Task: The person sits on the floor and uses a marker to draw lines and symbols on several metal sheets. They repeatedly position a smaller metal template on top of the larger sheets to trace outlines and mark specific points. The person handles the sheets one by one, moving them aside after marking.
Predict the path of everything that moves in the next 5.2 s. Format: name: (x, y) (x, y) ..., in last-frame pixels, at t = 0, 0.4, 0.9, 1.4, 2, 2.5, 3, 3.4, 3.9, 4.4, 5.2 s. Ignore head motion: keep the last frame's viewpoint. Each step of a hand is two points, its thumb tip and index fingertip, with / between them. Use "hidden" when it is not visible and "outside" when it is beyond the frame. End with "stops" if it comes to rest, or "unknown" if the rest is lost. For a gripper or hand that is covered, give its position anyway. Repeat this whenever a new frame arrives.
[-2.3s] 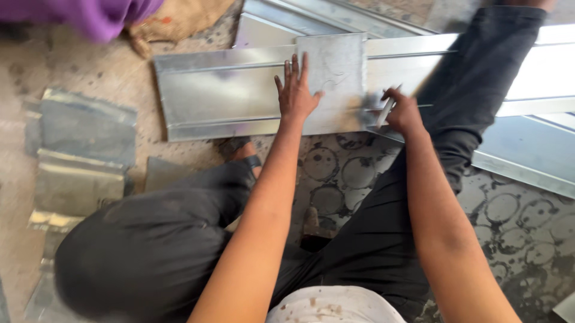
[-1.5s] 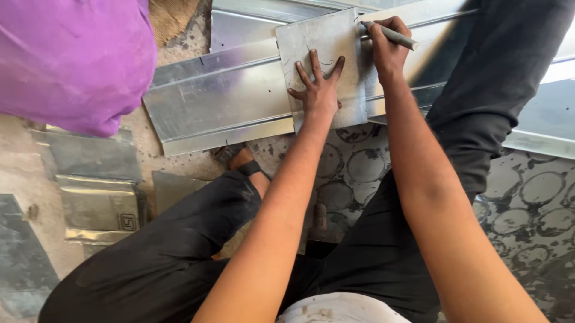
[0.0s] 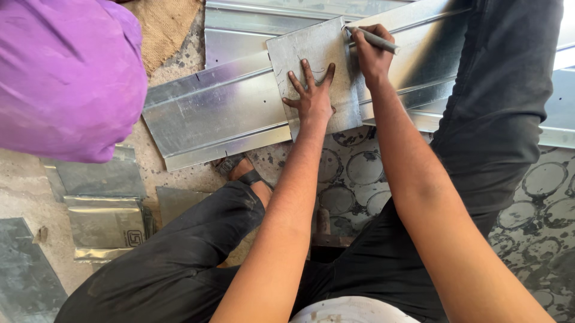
small square metal template: (314, 79) (313, 79) (315, 80) (313, 88) (316, 88) (326, 60) (331, 50) (284, 70) (242, 99) (287, 79) (311, 71)
grey marker pen: (373, 39) (374, 35) (401, 105) (388, 129) (400, 123) (399, 89) (398, 78) (354, 98) (321, 121) (330, 118) (349, 111)
long ribbed metal sheet with tick marks: (376, 65) (376, 65) (376, 65) (376, 65) (376, 65) (383, 55) (382, 44) (337, 58) (306, 88) (295, 72) (295, 72)
left hand: (324, 110)/(334, 64) (323, 108)/(333, 65) (333, 114)/(335, 66) (331, 120)/(334, 73) (335, 118)/(332, 66) (283, 112)/(268, 121) (300, 97)/(300, 98) (255, 113)/(254, 124) (231, 122)/(212, 145) (282, 94)/(243, 81) (288, 102)/(274, 64)
right hand: (356, 29)/(357, 34) (356, 30)/(358, 34) (382, 94)/(382, 102) (375, 120)/(376, 127) (384, 114)/(385, 122) (397, 80)/(415, 70) (388, 86)/(401, 70) (347, 103)/(358, 88) (312, 117)/(325, 113) (318, 136)/(330, 109) (351, 118)/(347, 101)

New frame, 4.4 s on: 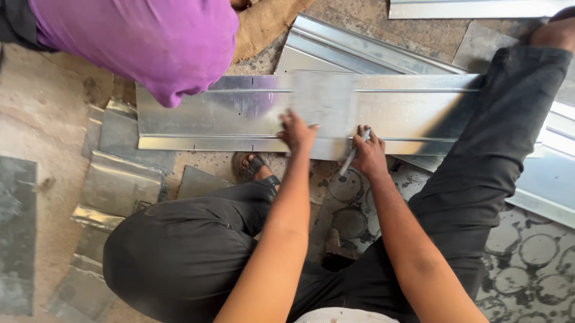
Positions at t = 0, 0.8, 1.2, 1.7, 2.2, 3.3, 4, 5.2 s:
small square metal template: (323, 115) (345, 113) (346, 112) (346, 111) (347, 106) (347, 106) (347, 106) (335, 114)
grey marker pen: (354, 153) (370, 152) (370, 153) (370, 150) (371, 148) (370, 148) (369, 146) (390, 98)
left hand: (317, 126)/(287, 109) (320, 133)/(318, 101) (320, 133)/(317, 100) (320, 132)/(318, 100) (321, 128)/(318, 96) (320, 127)/(319, 95) (320, 127)/(318, 94) (324, 120)/(345, 108)
right hand: (341, 166)/(355, 146) (369, 157)/(369, 143) (372, 160)/(369, 144) (368, 157)/(370, 146) (368, 152)/(371, 142) (369, 154)/(372, 143) (368, 152)/(369, 142) (381, 88)/(379, 91)

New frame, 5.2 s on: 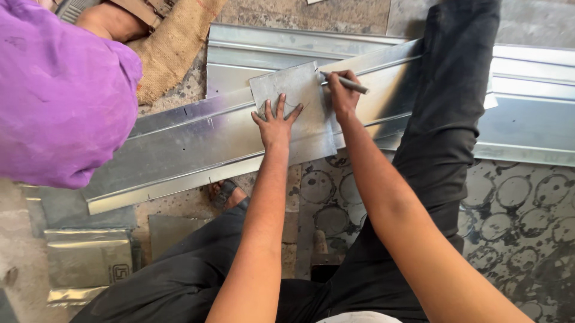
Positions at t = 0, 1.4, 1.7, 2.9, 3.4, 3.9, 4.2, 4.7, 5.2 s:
small square metal template: (292, 113) (297, 112) (298, 114) (297, 109) (299, 105) (305, 98) (298, 87) (283, 115) (267, 125)
grey marker pen: (346, 83) (368, 136) (367, 141) (349, 78) (357, 73) (366, 114) (339, 115) (315, 157) (321, 136)
long ribbed metal sheet with tick marks: (283, 120) (283, 120) (283, 120) (283, 120) (283, 120) (283, 120) (277, 94) (263, 120) (246, 122)
left hand: (282, 124)/(300, 104) (285, 125)/(306, 103) (286, 125)/(307, 104) (284, 121)/(304, 101) (284, 121)/(305, 96) (284, 108)/(288, 86) (280, 130)/(254, 116) (294, 139)/(260, 125) (288, 145)/(260, 135)
right hand: (333, 74)/(332, 77) (353, 129)/(354, 139) (353, 135)/(356, 144) (333, 71)/(337, 76) (339, 68)/(344, 74) (360, 101)/(367, 96) (328, 116)/(335, 104) (319, 171)/(305, 158) (316, 140)/(316, 126)

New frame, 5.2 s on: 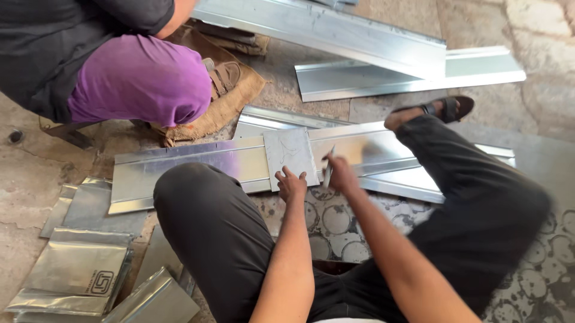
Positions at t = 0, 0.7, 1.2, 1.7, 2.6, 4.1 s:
small square metal template: (291, 159) (291, 151) (338, 138) (347, 136) stops
grey marker pen: (329, 168) (437, 101) (368, 159) (381, 163) stops
long ribbed metal sheet with tick marks: (272, 162) (292, 155) stops
left hand: (305, 173)/(284, 168) (287, 162)/(259, 154) (331, 162)/(310, 143) (333, 162)/(324, 128) stops
right hand: (325, 171)/(325, 160) (431, 102)/(423, 89) (365, 176)/(356, 148) (375, 170)/(370, 152) stops

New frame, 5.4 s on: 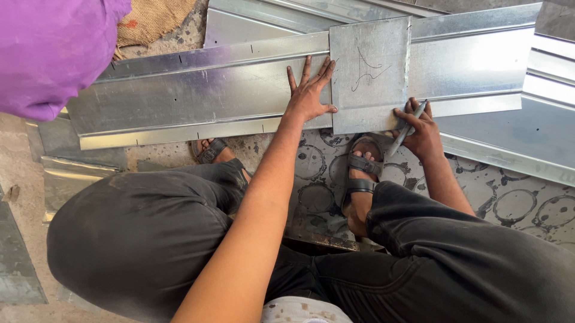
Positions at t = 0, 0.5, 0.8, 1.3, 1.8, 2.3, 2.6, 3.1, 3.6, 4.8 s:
grey marker pen: (407, 128) (405, 131) (407, 131) (410, 128) (442, 49) (439, 46) (440, 40) (453, 83) (439, 124) (458, 117)
right hand: (391, 134)/(395, 111) (391, 137)/(394, 113) (391, 138)/(394, 114) (404, 140)/(401, 113) (432, 38)/(430, 34) (432, 34)/(428, 37) (432, 30)/(429, 35) (444, 71)/(439, 69) (421, 113)/(424, 116) (442, 99)/(443, 98)

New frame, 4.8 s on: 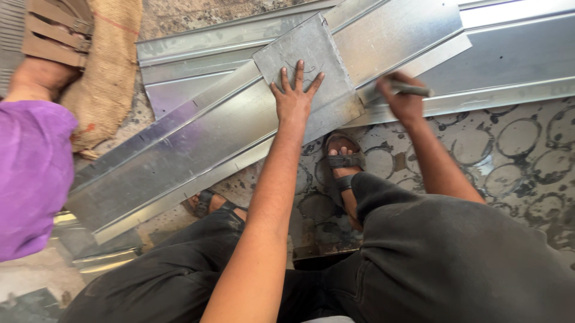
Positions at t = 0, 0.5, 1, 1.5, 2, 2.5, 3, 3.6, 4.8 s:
small square metal template: (308, 79) (300, 53) (252, 76) (228, 118) (298, 100) (312, 94) (312, 91) (314, 86) (315, 86)
grey marker pen: (404, 88) outside (428, 7) (394, 85) (346, 128) (359, 124) (360, 122) stops
long ribbed metal sheet with tick marks: (258, 109) (252, 79) (213, 97) (165, 144) (174, 151) stops
left hand: (299, 99)/(322, 72) (273, 129)/(274, 95) (222, 129)/(206, 117) (225, 127)/(195, 126) (281, 129)/(263, 110) (292, 123)/(271, 88) (294, 126)/(271, 87) stops
right hand: (381, 78)/(383, 76) outside (403, 19)/(417, 6) (376, 81)/(386, 74) (341, 146)/(340, 118) (350, 140)/(352, 115) (351, 135)/(354, 113) stops

